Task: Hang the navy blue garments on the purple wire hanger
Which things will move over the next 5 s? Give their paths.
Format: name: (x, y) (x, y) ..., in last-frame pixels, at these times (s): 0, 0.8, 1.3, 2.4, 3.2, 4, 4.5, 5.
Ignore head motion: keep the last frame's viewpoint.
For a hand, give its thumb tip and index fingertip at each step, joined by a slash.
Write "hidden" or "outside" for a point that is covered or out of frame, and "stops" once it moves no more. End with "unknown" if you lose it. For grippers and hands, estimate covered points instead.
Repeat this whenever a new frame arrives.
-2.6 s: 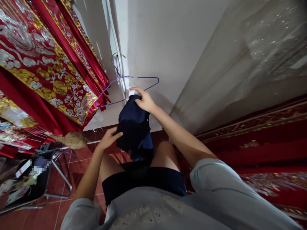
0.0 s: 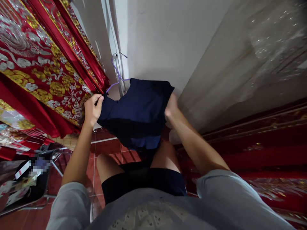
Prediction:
navy blue zippered garment: (138, 114) (138, 149) (126, 122) (120, 116) (129, 111) (134, 120) (129, 120) (137, 105)
purple wire hanger: (117, 83) (127, 115) (138, 76) (126, 78) stops
left hand: (102, 97)/(104, 99) (137, 112)/(140, 108) unknown

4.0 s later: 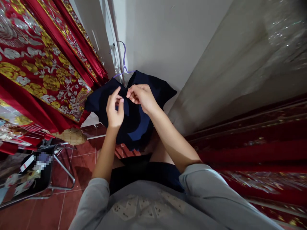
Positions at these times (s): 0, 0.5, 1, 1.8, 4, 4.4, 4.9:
navy blue zippered garment: (132, 115) (127, 115) (136, 100) (138, 122) (139, 109) (143, 100) (122, 135)
purple wire hanger: (124, 71) (124, 71) (124, 71) (124, 71) (123, 72) (129, 53) (107, 101)
left hand: (124, 101)/(122, 92) (105, 84)/(107, 85) unknown
right hand: (126, 87)/(128, 96) (131, 104)/(129, 109) (131, 112)/(129, 117) (134, 96)/(130, 91) unknown

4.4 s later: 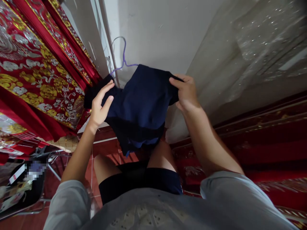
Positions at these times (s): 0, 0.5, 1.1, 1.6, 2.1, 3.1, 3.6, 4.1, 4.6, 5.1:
navy blue zippered garment: (138, 107) (119, 142) (118, 137) (123, 117) (127, 116) (118, 113) (121, 109) (127, 118) (122, 111) (124, 108)
purple wire hanger: (124, 65) (101, 109) (95, 114) (108, 74) (111, 81) stops
left hand: (115, 96)/(114, 86) (108, 113)/(108, 110) (93, 116)/(94, 116) (116, 124)/(114, 112) (113, 109)/(111, 113) (121, 128)/(121, 129) (126, 133)/(127, 134) (121, 114)/(119, 108) (101, 93)/(102, 99) (116, 105)/(108, 97)
right hand: (168, 75)/(167, 78) (122, 143)/(119, 135) (136, 109)/(138, 115) (157, 74)/(152, 82) (153, 85)/(147, 92) (130, 127)/(132, 137) (124, 119)/(124, 125) (118, 89)/(121, 100) (125, 109)/(125, 116) (122, 122)/(123, 128)

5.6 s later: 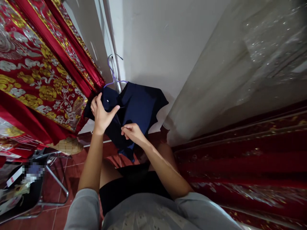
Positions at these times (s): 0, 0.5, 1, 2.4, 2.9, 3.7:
navy blue zippered garment: (130, 112) (134, 109) (129, 116) (127, 136) (125, 132) (123, 126)
purple wire hanger: (115, 81) (115, 81) (115, 81) (115, 81) (115, 81) (118, 88)
left hand: (113, 105)/(100, 94) (93, 109)/(95, 108) (120, 119)/(120, 118) (106, 134)/(102, 138) (101, 123)/(96, 128) (100, 100)/(106, 95)
right hand: (122, 130)/(123, 136) (123, 124)/(124, 131) (135, 121)/(134, 126) (130, 106)/(126, 106) (136, 105)/(137, 107) (144, 102)/(144, 90)

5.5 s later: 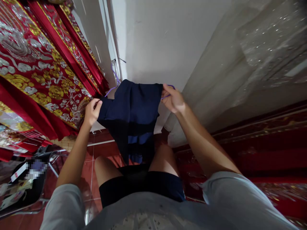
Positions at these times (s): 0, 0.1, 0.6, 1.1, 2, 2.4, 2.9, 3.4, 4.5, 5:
navy blue zippered garment: (132, 116) (132, 116) (135, 115) (134, 112) (123, 147) (127, 136) (131, 109) (128, 105) (121, 116) (123, 115)
purple wire hanger: (117, 86) (117, 85) (118, 86) (111, 82) (123, 119) (110, 116) (125, 59) (123, 58) (122, 84) (122, 84)
left hand: (101, 102)/(101, 105) (104, 100)/(104, 103) (107, 97)/(108, 98) (106, 91)/(104, 95) (139, 119)/(128, 126) (114, 117)/(116, 110) (98, 118)/(100, 113) (106, 115)/(101, 110) unknown
right hand: (166, 82)/(156, 91) (166, 79)/(156, 87) (184, 84)/(173, 88) (173, 66)/(162, 79) (135, 122)/(134, 104) (155, 104)/(154, 106) (175, 78)/(170, 78) (170, 75)/(162, 75) (125, 123)/(125, 133) (129, 123)/(131, 127)

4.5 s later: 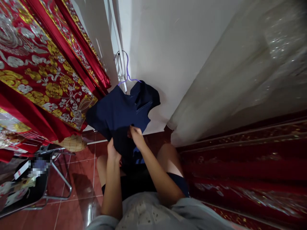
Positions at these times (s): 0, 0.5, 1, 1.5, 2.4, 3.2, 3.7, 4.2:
navy blue zippered garment: (124, 115) (126, 114) (128, 113) (129, 116) (135, 123) (127, 114) (136, 115) (133, 145)
right hand: (128, 123)/(128, 133) (133, 123)/(134, 127) (133, 125)/(133, 123) (131, 131)/(132, 135) (133, 101)/(133, 109) (130, 120)/(130, 125) (137, 124)/(135, 129) (130, 130)/(128, 131)

